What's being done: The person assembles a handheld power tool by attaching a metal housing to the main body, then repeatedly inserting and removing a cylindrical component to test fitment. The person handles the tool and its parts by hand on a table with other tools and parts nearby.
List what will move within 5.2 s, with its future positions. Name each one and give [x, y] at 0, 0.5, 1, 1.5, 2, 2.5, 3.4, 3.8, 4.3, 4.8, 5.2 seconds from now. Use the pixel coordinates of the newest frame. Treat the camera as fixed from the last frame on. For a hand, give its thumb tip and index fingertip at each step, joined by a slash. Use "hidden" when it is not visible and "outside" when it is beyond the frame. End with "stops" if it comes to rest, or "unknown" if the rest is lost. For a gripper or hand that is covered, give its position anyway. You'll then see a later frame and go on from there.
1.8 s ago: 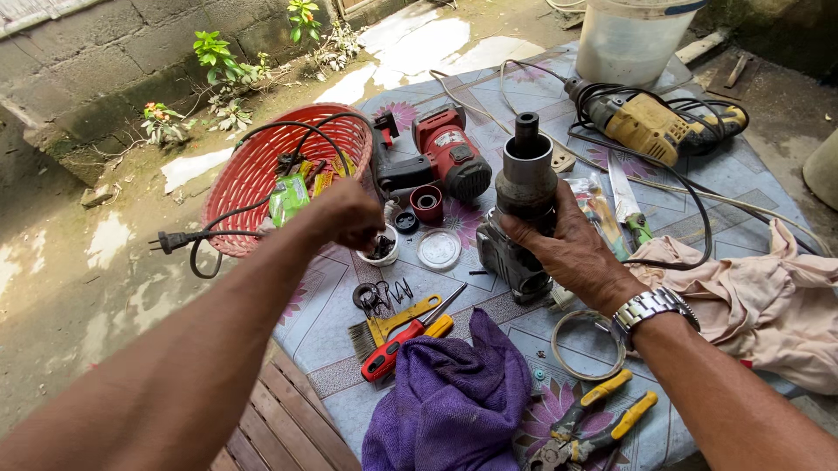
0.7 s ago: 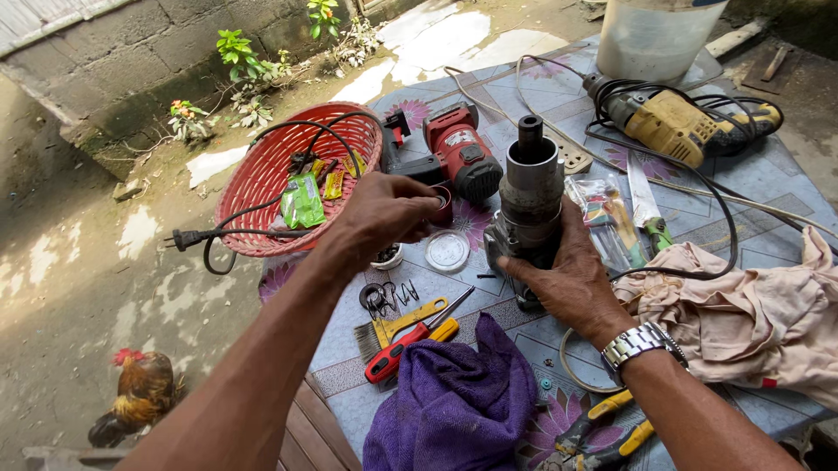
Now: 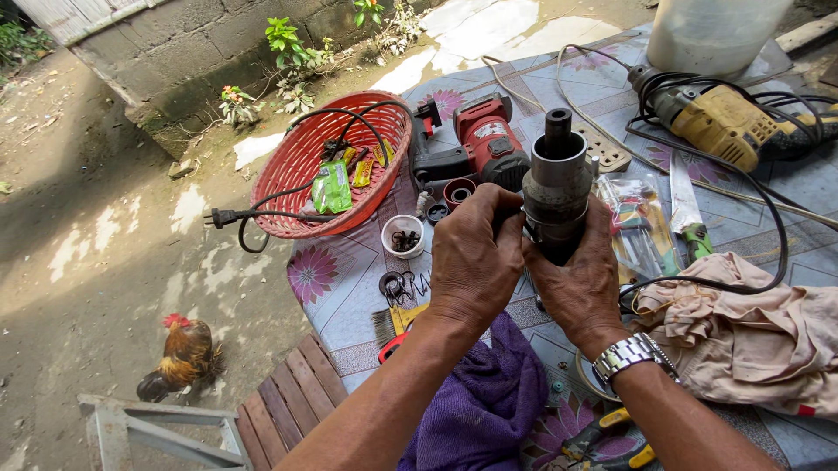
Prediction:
left hand: [521, 212]/[517, 205] [531, 217]/[511, 181] [522, 216]/[512, 197] [531, 218]/[530, 207] [532, 226]/[528, 217] [529, 228]/[529, 221] [532, 222]/[520, 222] [527, 219]/[520, 219] [525, 217]/[520, 219] [526, 218]/[520, 218] [534, 221]/[519, 222]
right hand: [519, 241]/[570, 191] [517, 240]/[575, 190] [515, 249]/[578, 194] [517, 247]/[575, 203] [517, 247]/[574, 204] [514, 252]/[575, 205] [519, 263]/[583, 209] [522, 275]/[584, 231] [527, 271]/[584, 233] [536, 257]/[586, 224] [537, 256]/[587, 225]

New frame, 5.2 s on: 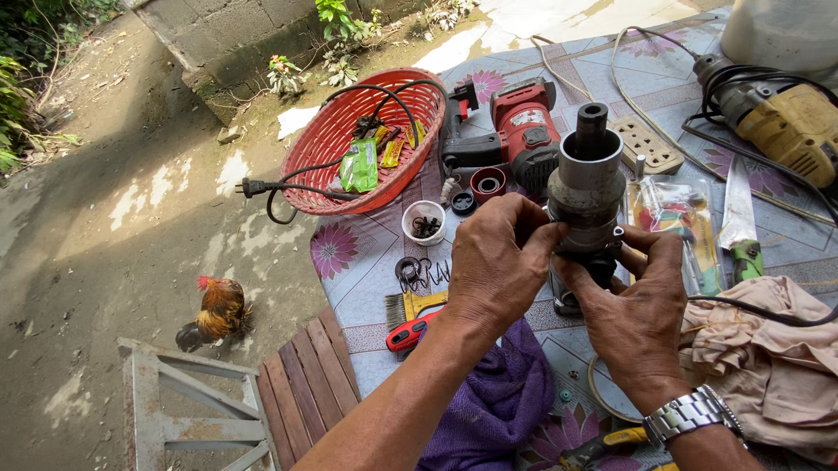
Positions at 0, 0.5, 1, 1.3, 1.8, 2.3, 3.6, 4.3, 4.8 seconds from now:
left hand: [559, 226]/[543, 224] [553, 223]/[543, 218] [550, 222]/[542, 221] [551, 223]/[541, 219] [553, 223]/[543, 216] [637, 171]/[573, 154] [637, 175]/[620, 159] [645, 178]/[629, 158] [642, 162]/[618, 154]
right hand: [560, 262]/[621, 234] [554, 282]/[587, 183] [554, 276]/[589, 184] [551, 264]/[591, 188] [547, 249]/[576, 189] [540, 256]/[605, 198] [541, 268]/[608, 208] [544, 264]/[606, 212] [540, 259]/[614, 197]

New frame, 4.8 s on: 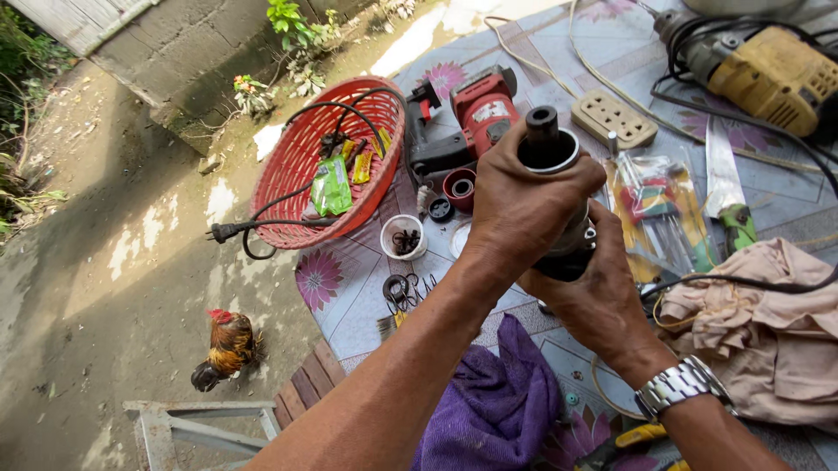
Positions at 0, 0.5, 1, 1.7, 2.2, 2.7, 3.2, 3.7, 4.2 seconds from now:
left hand: [598, 162]/[573, 156] [520, 218]/[496, 206] [510, 239]/[501, 232] [513, 246]/[500, 244] stops
right hand: [514, 273]/[581, 195] [509, 278]/[557, 195] [506, 278]/[557, 195] [509, 287]/[556, 199] [509, 283]/[560, 195] [509, 282]/[561, 193] stops

